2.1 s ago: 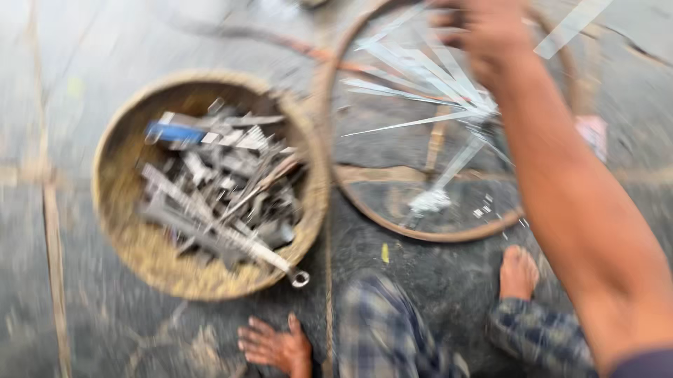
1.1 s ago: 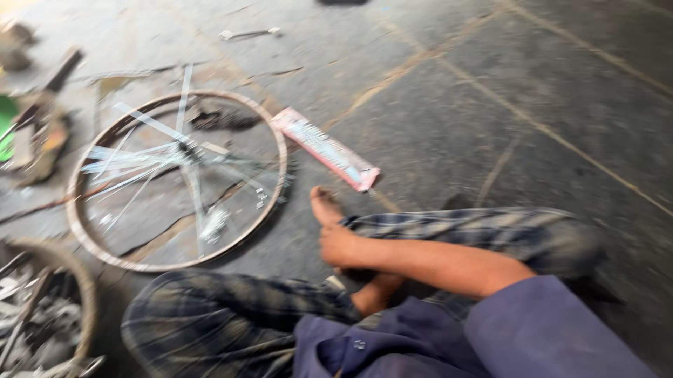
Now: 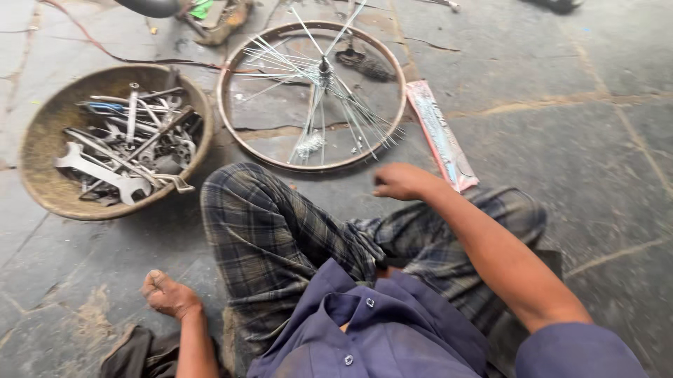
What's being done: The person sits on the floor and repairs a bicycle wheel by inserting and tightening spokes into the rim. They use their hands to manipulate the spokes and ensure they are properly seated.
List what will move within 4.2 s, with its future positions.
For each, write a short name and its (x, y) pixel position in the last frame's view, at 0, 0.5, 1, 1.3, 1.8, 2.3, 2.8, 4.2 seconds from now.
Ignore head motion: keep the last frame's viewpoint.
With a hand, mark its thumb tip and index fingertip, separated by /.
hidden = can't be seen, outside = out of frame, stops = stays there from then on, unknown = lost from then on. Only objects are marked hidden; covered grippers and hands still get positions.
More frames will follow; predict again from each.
bicycle wheel with rusty rim and loose spokes: (316, 89) (316, 89) (316, 89) (302, 71) (308, 68) (304, 65) (308, 73) (303, 92)
left hand: (156, 265)/(151, 269) (331, 143)/(327, 136) (319, 161)/(318, 162) (319, 159)/(320, 162) (327, 155)/(327, 157) (327, 151)/(328, 153) (333, 164)/(334, 164) (312, 121)/(327, 137)
right hand: (374, 197)/(378, 186) (386, 202)/(387, 190) (383, 199)/(384, 188) (381, 196)/(382, 185) (383, 199)/(385, 187) (383, 198)/(385, 187) (382, 196)/(385, 186) (332, 175)/(344, 169)

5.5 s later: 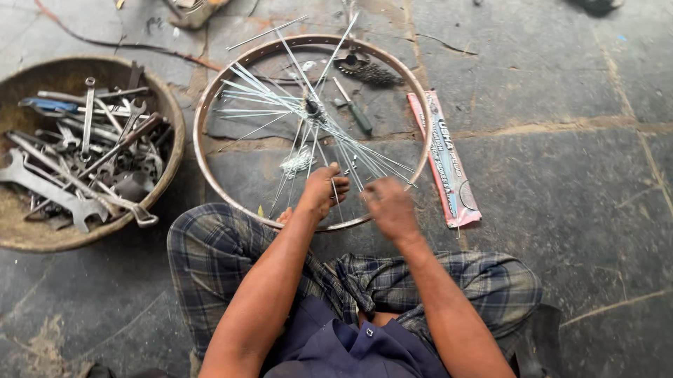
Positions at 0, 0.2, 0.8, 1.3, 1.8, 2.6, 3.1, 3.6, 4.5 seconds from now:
left hand: (335, 165)/(338, 171) (339, 166)/(339, 172) (342, 163)/(342, 167) (344, 162)/(334, 162) (347, 161)/(329, 159) (354, 162)/(319, 155) (352, 163)/(320, 155) (350, 159)/(320, 149) (349, 160)/(319, 149)
right hand: (365, 195)/(370, 191) (385, 183)/(393, 178) (399, 159)/(410, 151) (395, 157)/(400, 153) (410, 122)/(416, 118) (360, 143)/(368, 129) (371, 132)/(373, 105) (377, 128)/(383, 127) (381, 137)/(383, 141)

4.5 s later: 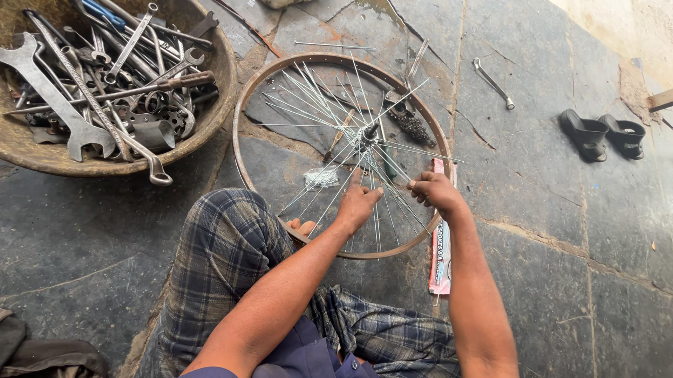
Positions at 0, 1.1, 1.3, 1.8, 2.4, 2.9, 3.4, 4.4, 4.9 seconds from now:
bicycle wheel with rusty rim and loose spokes: (352, 145) (350, 148) (348, 148) (354, 148) (360, 150) (353, 150) (347, 154) (348, 170) (348, 174)
left hand: (380, 191)/(353, 168) (373, 193)/(355, 172) (373, 188)/(358, 168) (385, 239)/(379, 233) (375, 242)/(377, 240) (369, 250)/(368, 250) (365, 249)/(369, 251) (384, 242)/(380, 240) (383, 247)/(379, 239)
right hand: (411, 184)/(410, 188) (403, 201)/(395, 197) (389, 228)/(387, 216) (397, 233)/(393, 231) (391, 241)/(392, 231) (386, 216)/(378, 203) (374, 207)/(377, 205) (386, 255)/(388, 250) (383, 263)/(380, 254)

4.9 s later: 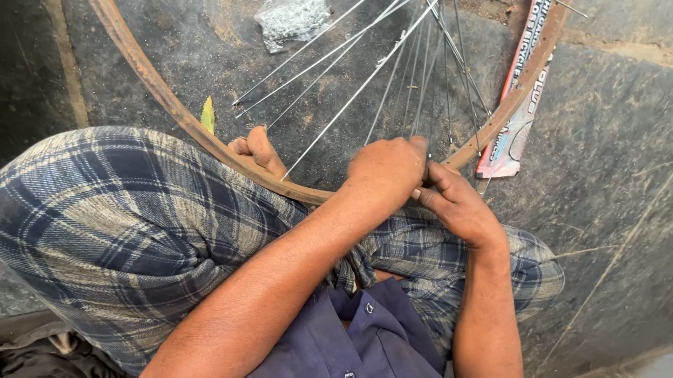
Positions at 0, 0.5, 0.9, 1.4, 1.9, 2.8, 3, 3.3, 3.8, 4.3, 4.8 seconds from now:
bicycle wheel with rusty rim and loose spokes: (352, 37) (347, 29) (354, 42) (361, 42) (353, 35) (366, 37) (362, 36) (365, 31) (363, 2) (379, 26) (406, 24)
left hand: (414, 170)/(408, 155) (411, 180)/(407, 163) (417, 185)/(404, 166) (403, 166)/(400, 159) (406, 166)/(403, 157) (405, 178)/(414, 165) (426, 181)/(420, 166) (443, 175)/(444, 128) (444, 176)/(437, 131) (427, 168)/(414, 158) (448, 163)/(416, 149)
right hand: (412, 193)/(409, 178) (416, 186)/(417, 185) (419, 183)/(422, 183) (436, 168)/(437, 168) (445, 157)/(440, 155) (484, 154)/(481, 153) (484, 156)/(480, 154) (455, 165)/(454, 167) (487, 153)/(487, 149) (478, 162)/(473, 152) (494, 170)/(488, 158)

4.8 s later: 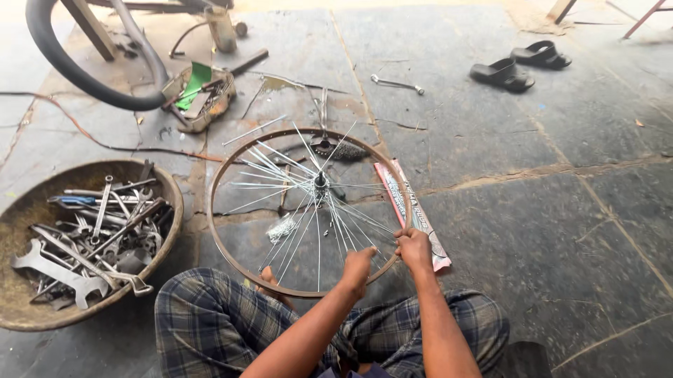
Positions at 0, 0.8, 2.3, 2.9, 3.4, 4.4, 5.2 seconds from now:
bicycle wheel with rusty rim and loose spokes: (313, 202) (301, 212) (313, 209) (313, 207) (309, 206) (312, 227) (312, 227)
left hand: (372, 247)/(362, 252) (379, 256)/(381, 261) (374, 261)/(374, 267) (362, 252)/(368, 264) (370, 273)/(372, 256) (356, 243)/(362, 249) (355, 245)/(361, 249)
right hand: (402, 238)/(396, 235) (391, 249)/(389, 246) (397, 279)/(393, 277) (378, 268)/(377, 270) (406, 268)/(404, 269) (388, 267)/(387, 260) (382, 271)/(382, 267)

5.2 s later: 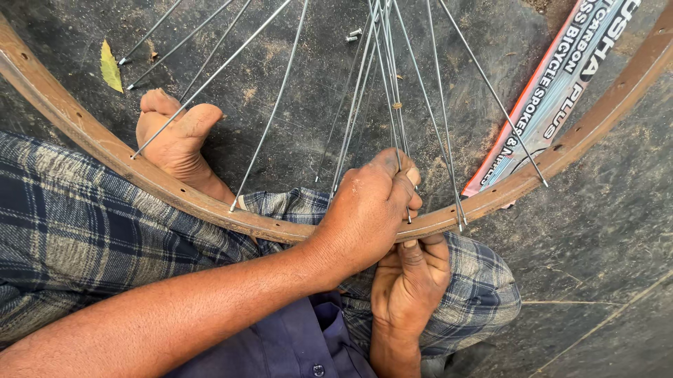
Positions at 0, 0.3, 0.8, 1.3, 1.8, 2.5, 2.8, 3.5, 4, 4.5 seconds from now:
bicycle wheel with rusty rim and loose spokes: (342, 37) (341, 38) (339, 37) (343, 16) outside outside outside outside outside outside
left hand: (408, 173)/(412, 183) (407, 171)/(411, 182) (408, 170)/(412, 181) (413, 188)/(409, 183) (402, 212)/(390, 213) (405, 210)/(388, 212) (405, 207)/(380, 208) (392, 190)/(364, 190) (395, 226)/(379, 213) (313, 251)/(311, 244)
right hand: (410, 234)/(414, 224) (413, 233)/(416, 224) (412, 232)/(416, 221) (413, 228)/(416, 220) (402, 243)/(409, 222) (408, 254)/(404, 222) (407, 251)/(401, 221) (406, 257)/(400, 226) (426, 255)/(422, 223) (447, 299)/(466, 269)

